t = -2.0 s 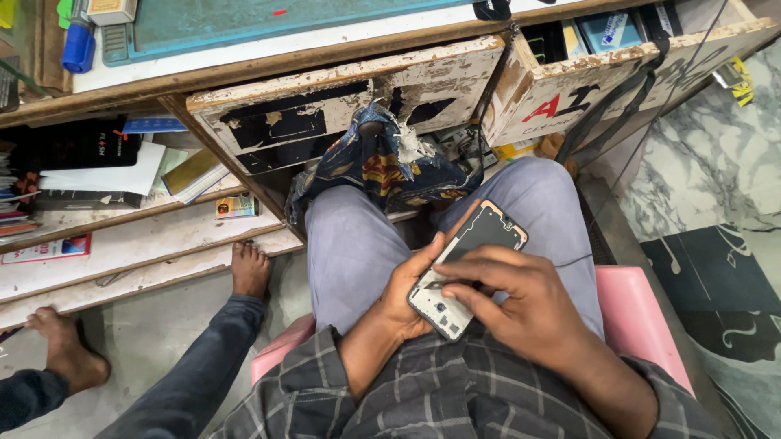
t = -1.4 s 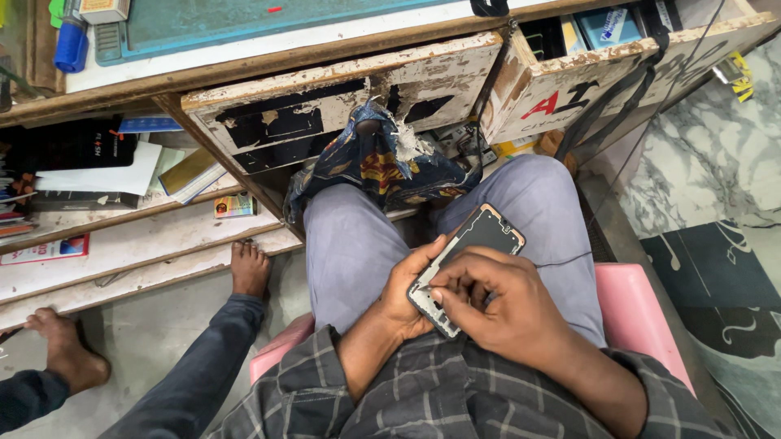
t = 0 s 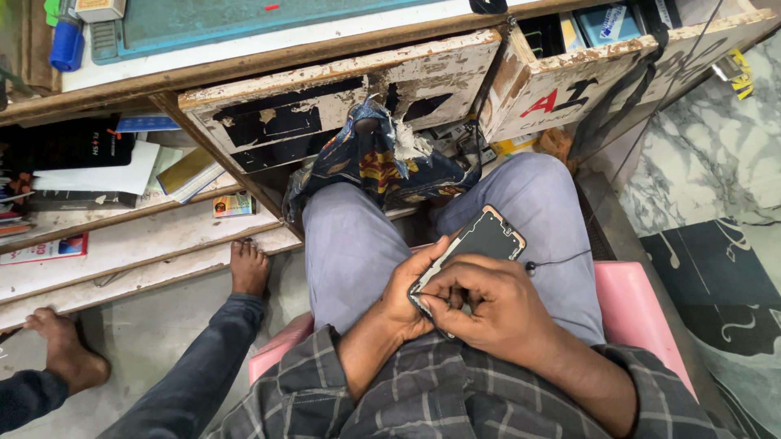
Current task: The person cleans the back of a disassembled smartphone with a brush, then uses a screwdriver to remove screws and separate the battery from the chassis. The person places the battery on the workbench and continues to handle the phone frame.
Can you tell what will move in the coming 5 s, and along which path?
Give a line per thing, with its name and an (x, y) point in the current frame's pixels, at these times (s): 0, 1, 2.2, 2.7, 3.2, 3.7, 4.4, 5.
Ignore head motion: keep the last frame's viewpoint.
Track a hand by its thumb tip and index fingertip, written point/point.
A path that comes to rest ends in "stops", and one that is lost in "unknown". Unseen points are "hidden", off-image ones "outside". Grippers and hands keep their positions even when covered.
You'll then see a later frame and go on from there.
small metal scraper blade: (420, 298) (421, 295) (418, 296) (418, 294) (421, 289) (437, 274) (448, 262) (423, 293)
right hand: (429, 304)/(435, 290) (429, 304)/(437, 289) (428, 303)/(434, 289) (429, 303)/(434, 289) (429, 299)/(438, 286) (443, 282)/(449, 276) (459, 273)/(449, 246) (431, 302)/(438, 288)

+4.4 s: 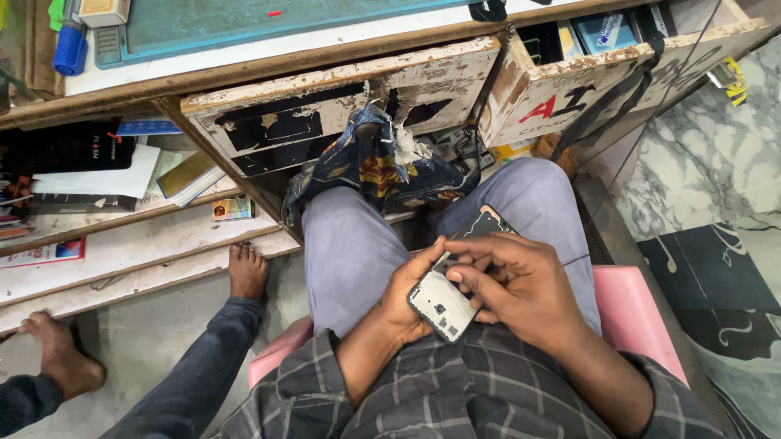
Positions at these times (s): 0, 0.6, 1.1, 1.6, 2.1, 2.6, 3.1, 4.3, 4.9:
small metal scraper blade: (447, 265) (421, 296) (423, 295) (432, 279) (429, 286) (426, 292) (424, 294) (493, 211) (487, 220)
left hand: (437, 234)/(473, 258) (432, 237)/(459, 259) (433, 238)/(461, 255) (432, 242)/(473, 255) (436, 233)/(476, 247) (432, 240)/(464, 252) (432, 239)/(460, 256) (445, 242)/(493, 234) (438, 246)/(483, 228)
right hand: (457, 275)/(448, 249) (430, 305)/(437, 291) (428, 305)/(436, 292) (440, 288)/(446, 283) (435, 296)/(444, 287) (434, 302)/(444, 295) (430, 303)/(439, 292) (500, 215)/(503, 213) (491, 228)/(496, 223)

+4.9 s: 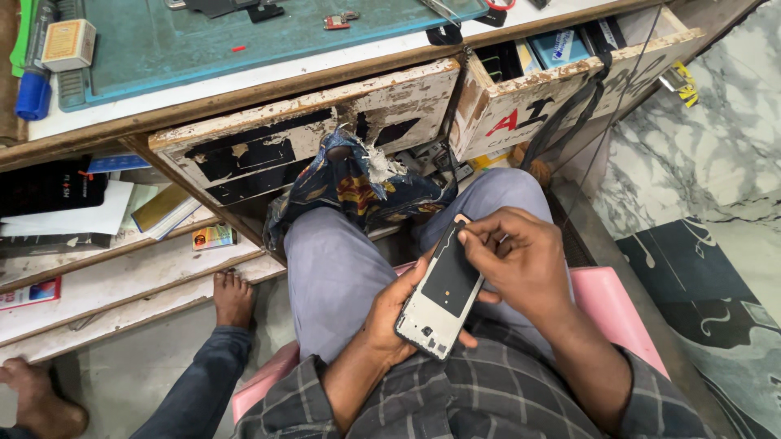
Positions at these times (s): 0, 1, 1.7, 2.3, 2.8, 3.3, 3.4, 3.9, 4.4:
disassembled smartphone frame: (447, 287) (437, 274) stops
small metal scraper blade: (461, 232) (406, 300) (407, 298) (399, 311) (397, 313) (408, 288) (413, 279) (402, 310) (417, 279)
left hand: (416, 260)/(458, 239) (404, 250)/(442, 237) (406, 249)/(444, 242) (406, 250)/(441, 243) (405, 245)/(442, 241) (406, 254)/(442, 249) (409, 247)/(448, 249) (403, 246)/(445, 237) (407, 250)/(447, 238)
right hand: (465, 239)/(469, 234) (414, 309)/(422, 297) (415, 310)/(422, 296) (409, 318)/(413, 305) (408, 320)/(410, 308) (417, 297)/(424, 287) (422, 287)/(429, 277) (408, 319)/(421, 314) (426, 287)/(435, 280)

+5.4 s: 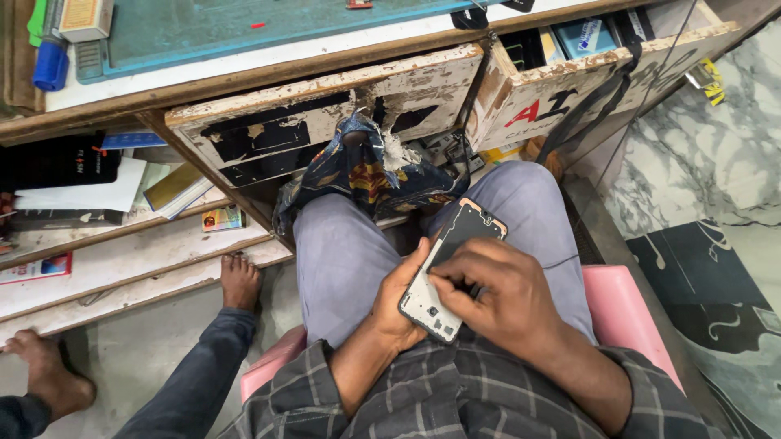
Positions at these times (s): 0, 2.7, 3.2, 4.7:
disassembled smartphone frame: (453, 270) (421, 258) (445, 290) (440, 280)
small metal scraper blade: (428, 273) hidden (413, 312) (394, 334)
left hand: (421, 236)/(457, 244) (343, 244)/(361, 243) (411, 260)/(445, 245) (409, 250)/(442, 247)
right hand: (432, 286)/(442, 274) (339, 349)/(331, 329) (422, 324)/(425, 309) (408, 343)/(409, 331)

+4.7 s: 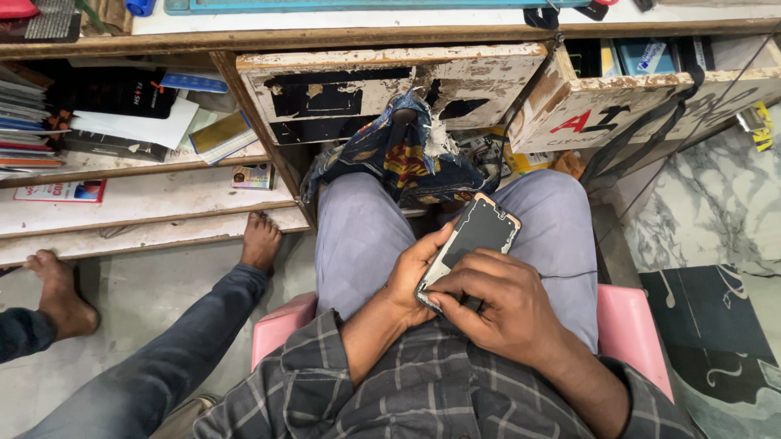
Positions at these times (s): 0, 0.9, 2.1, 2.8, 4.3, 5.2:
disassembled smartphone frame: (469, 259) (468, 258) (468, 265) (477, 273) (469, 275) (467, 280)
small metal scraper blade: (426, 291) (432, 292) (440, 268) (496, 204) (487, 223) (485, 242)
left hand: (443, 226)/(475, 228) (443, 227)/(477, 237) (447, 226)/(483, 234) (456, 237)/(502, 238) (445, 237)/(493, 246) (444, 241)/(488, 245)
right hand: (438, 302)/(441, 291) (442, 298)/(451, 289) (449, 276)/(457, 264) (504, 209)/(509, 200) (494, 230)/(502, 220) (492, 251)/(502, 237)

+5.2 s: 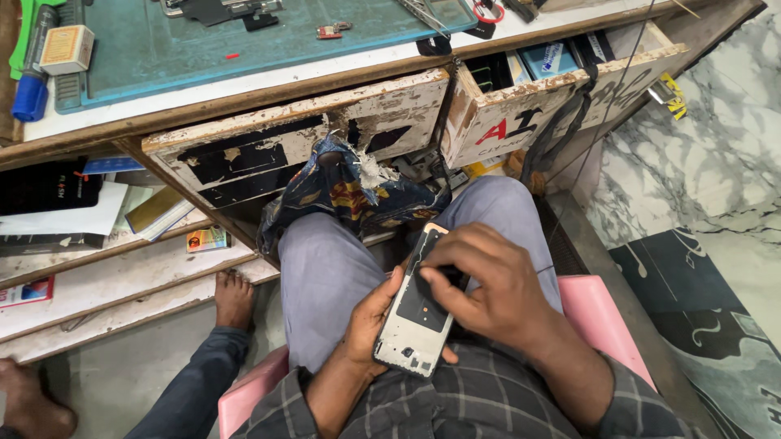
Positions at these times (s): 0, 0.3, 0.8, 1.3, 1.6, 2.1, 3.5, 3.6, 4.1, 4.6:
small metal scraper blade: (420, 267) (435, 245) hidden hidden hidden hidden hidden hidden hidden hidden
left hand: (393, 266)/(438, 261) (394, 268)/(451, 266) (397, 268)/(442, 264) (397, 270)/(451, 275) (399, 271)/(448, 279) (399, 272)/(451, 275) (404, 261)/(443, 274) (403, 260)/(437, 270) (396, 265)/(446, 270) (390, 261)/(432, 255)
right hand: (428, 274)/(434, 259) (452, 259)/(443, 244) (446, 290)/(425, 268) (455, 274)/(434, 254) (447, 293)/(420, 271) (452, 275)/(432, 251) (412, 341)/(386, 317) (416, 342)/(386, 318) (448, 264)/(429, 239) (427, 350)/(397, 329)

